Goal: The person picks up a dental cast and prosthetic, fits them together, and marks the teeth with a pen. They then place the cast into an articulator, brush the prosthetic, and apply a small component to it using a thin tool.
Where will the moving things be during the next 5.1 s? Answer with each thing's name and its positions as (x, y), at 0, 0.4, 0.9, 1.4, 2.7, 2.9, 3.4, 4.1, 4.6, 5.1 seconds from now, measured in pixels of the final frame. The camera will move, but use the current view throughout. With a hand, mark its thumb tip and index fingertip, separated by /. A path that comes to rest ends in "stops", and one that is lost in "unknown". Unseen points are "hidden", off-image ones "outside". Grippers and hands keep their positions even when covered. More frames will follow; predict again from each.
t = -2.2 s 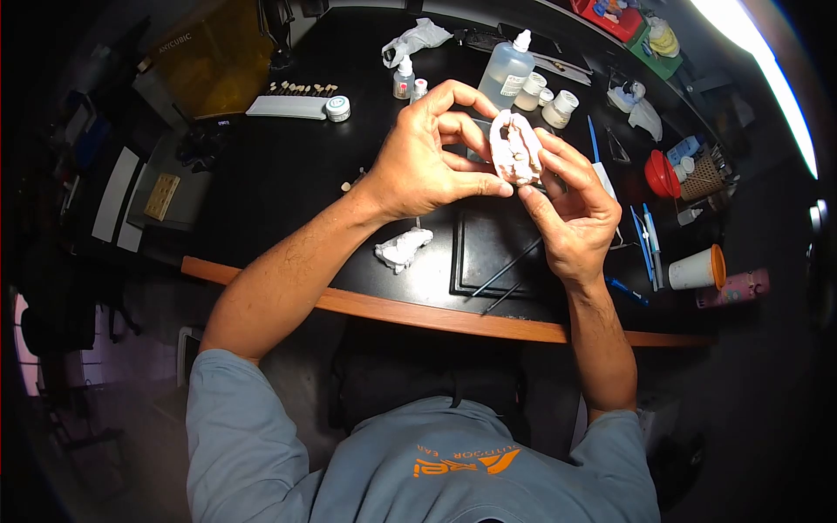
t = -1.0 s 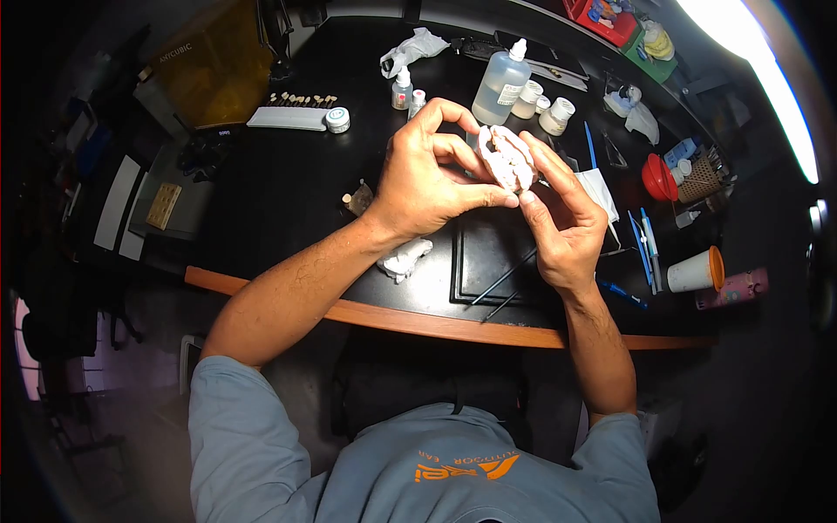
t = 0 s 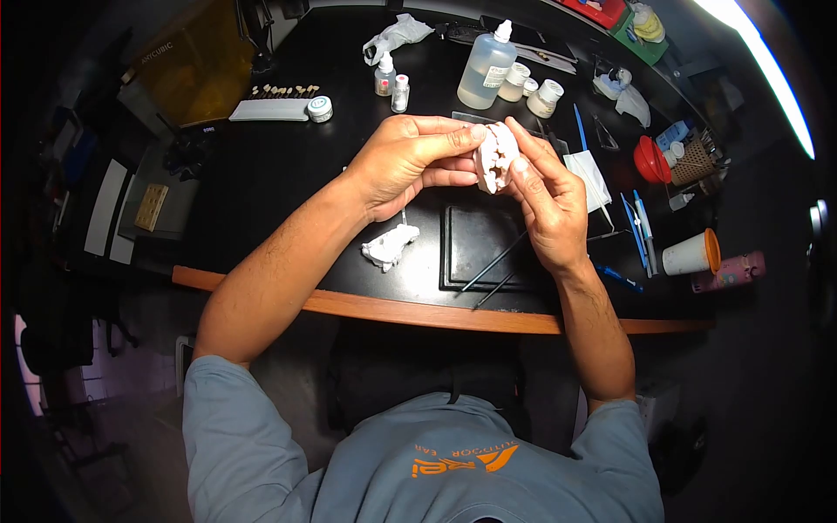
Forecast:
white plaster dental cast (upper and lower jaws together): (494, 157) (494, 148) (497, 142) (481, 149) (481, 148) (478, 150) (477, 154) (449, 111) (442, 108) (469, 151)
left hand: (473, 128)/(482, 136) (480, 144)/(484, 119) (494, 162)/(486, 119) (473, 167)/(483, 100) (497, 178)/(504, 123) (494, 178)/(504, 122) (494, 182)/(503, 129) (464, 130)/(462, 86) (458, 127)/(459, 88) (474, 176)/(487, 129)
right hand: (512, 164)/(503, 123) (509, 170)/(511, 127) (489, 184)/(514, 133) (493, 174)/(503, 123) (501, 174)/(511, 142) (501, 180)/(496, 157) (504, 180)/(504, 142) (519, 180)/(524, 164) (592, 162)/(586, 153) (581, 175)/(575, 168)

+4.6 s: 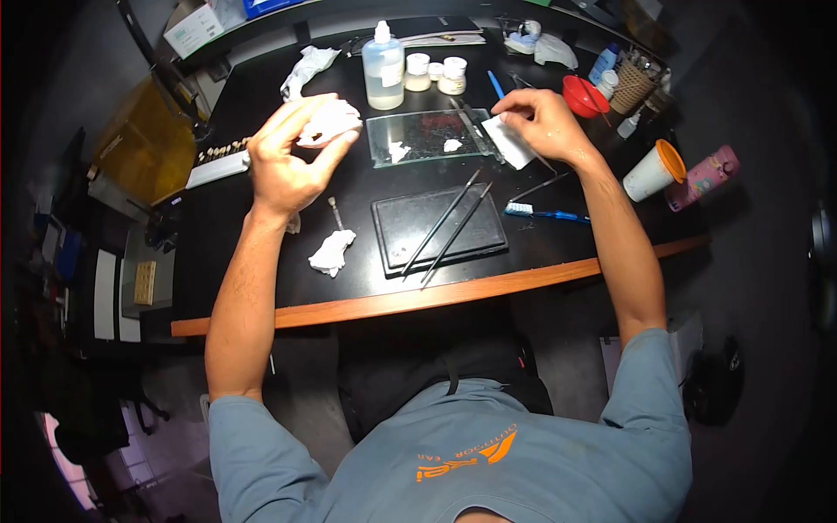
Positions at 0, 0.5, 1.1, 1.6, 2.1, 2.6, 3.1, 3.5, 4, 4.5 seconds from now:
white plaster dental cast (upper and lower jaws together): (328, 124) (361, 151) (377, 164) (393, 178) (398, 185) (394, 179) (400, 188) stops
black pen with clear end: (472, 127) (489, 137) (468, 136) (453, 178) (462, 195) (456, 140) (477, 188) stops
left hand: (348, 134)/(336, 102) (374, 170)/(367, 126) (391, 183)/(387, 136) (404, 195)/(404, 151) (407, 201)/(413, 161) (408, 197)/(406, 152) (408, 205)/(415, 160) (405, 203)/(409, 162) stops
right hand: (506, 117)/(497, 111) (503, 134)/(495, 129) (454, 140)/(456, 129) (427, 166)/(424, 154) (428, 173)/(429, 159) (498, 142)/(451, 126) (437, 190)/(441, 174) (429, 194)/(439, 183) stops

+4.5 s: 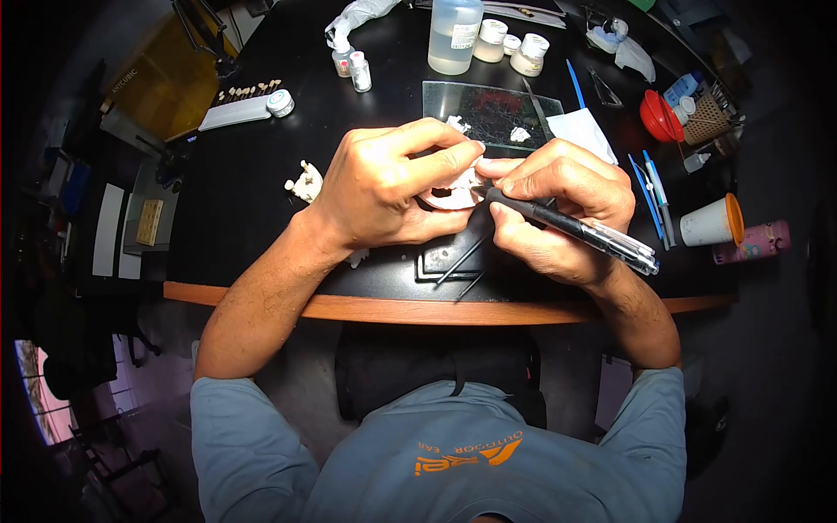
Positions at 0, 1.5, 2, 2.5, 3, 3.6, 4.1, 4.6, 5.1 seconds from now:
black pen with clear end: (565, 225) (592, 217) (579, 230) (589, 228) (588, 227) (584, 224) (585, 218) (587, 217) (589, 225)
left hand: (459, 197)/(479, 153) (467, 200)/(490, 143) (464, 199)/(486, 144) (466, 194)/(478, 139) (466, 199)/(472, 142) (460, 195)/(483, 140) (461, 190)/(481, 135) stops
right hand: (497, 205)/(511, 193) (524, 193)/(543, 192) (510, 200)/(532, 198) (520, 196)/(542, 192) (521, 195)/(542, 194) (517, 193)/(534, 190) (519, 191)/(534, 183) (520, 193)/(534, 181) (519, 196)/(539, 189)

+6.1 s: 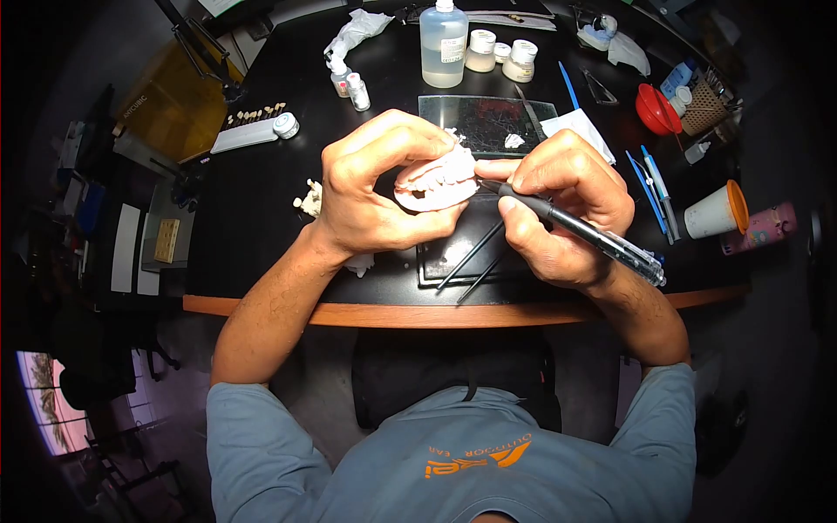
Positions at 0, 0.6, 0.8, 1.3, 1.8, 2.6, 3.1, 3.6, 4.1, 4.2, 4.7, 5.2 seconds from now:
white plaster dental cast (upper and lower jaws together): (438, 180) (439, 188) (441, 190) (439, 192) (438, 192) (439, 193) (440, 194) (443, 192) (443, 195) stops
black pen with clear end: (574, 228) (546, 243) (539, 237) (537, 233) (537, 232) (536, 232) (539, 232) (561, 214) (553, 218) stops
left hand: (454, 197)/(453, 151) (456, 204)/(466, 149) (457, 207)/(465, 149) (457, 206)/(466, 151) (460, 204)/(464, 151) (456, 205)/(463, 152) (457, 204)/(464, 154) (454, 204)/(465, 159) (464, 207)/(455, 167) stops
right hand: (507, 200)/(520, 187) (486, 211)/(494, 198) (480, 211)/(485, 192) (478, 215)/(478, 193) (480, 216)/(477, 194) (478, 216)/(477, 192) (479, 218)/(481, 196) (487, 206)/(500, 194) (486, 206)/(492, 200) stops

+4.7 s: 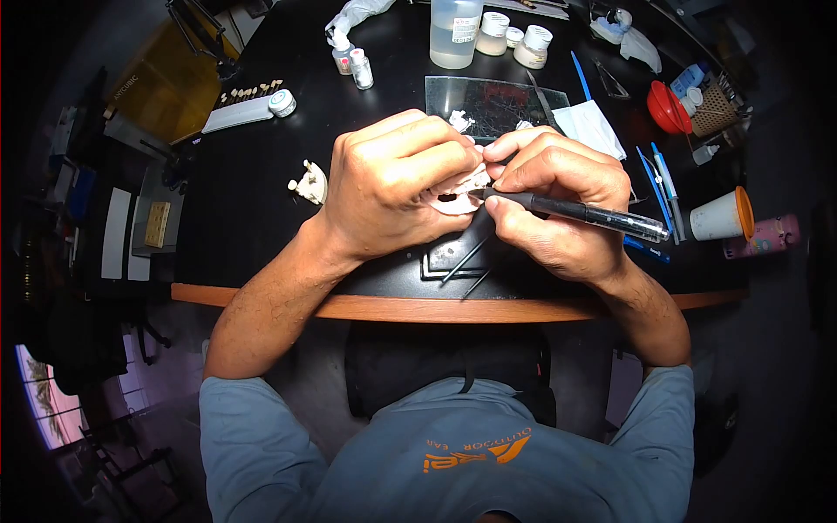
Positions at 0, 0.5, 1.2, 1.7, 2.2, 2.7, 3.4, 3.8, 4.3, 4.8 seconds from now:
black pen with clear end: (569, 211) (570, 212) (572, 212) (571, 213) (569, 213) (589, 212) (577, 216) stops
right hand: (498, 201)/(506, 191) (499, 201)/(508, 193) (497, 199)/(509, 190) (496, 201)/(507, 188) (494, 202)/(509, 191) (510, 200)/(531, 188) (496, 200)/(512, 183) (496, 200)/(512, 184) (499, 201)/(519, 190) (499, 203)/(517, 192)

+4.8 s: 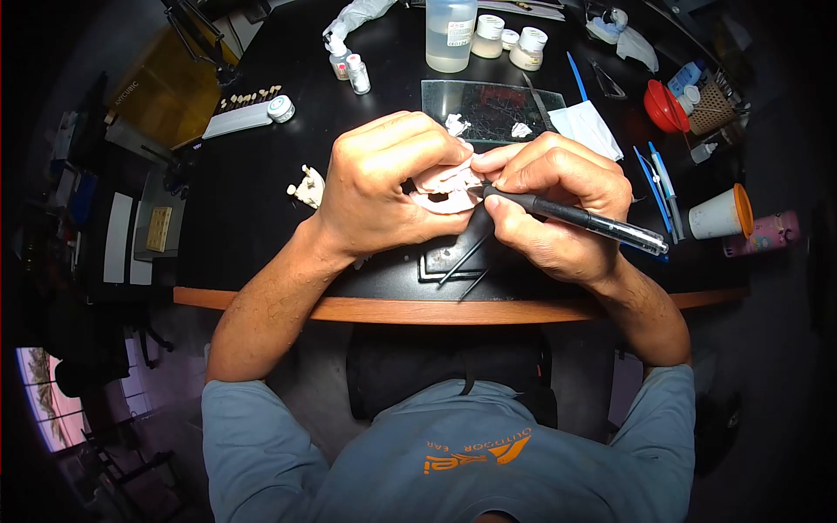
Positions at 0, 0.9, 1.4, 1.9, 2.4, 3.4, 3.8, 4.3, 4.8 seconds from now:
white plaster dental cast (upper and lower jaws together): (446, 179) (443, 165) (441, 166) (439, 154) (441, 156) (445, 157) (449, 155) (463, 133) (482, 150)
black pen with clear end: (566, 216) (592, 199) (579, 201) (577, 194) (577, 195) (577, 195) (580, 193) (594, 193) (577, 196)
right hand: (492, 205)/(509, 193) (520, 179)/(532, 161) (501, 178)/(512, 164) (500, 169)/(513, 147) (505, 168)/(517, 141) (501, 166)/(517, 143) (507, 161)/(523, 138) (513, 163)/(511, 114) (491, 186)/(509, 136)

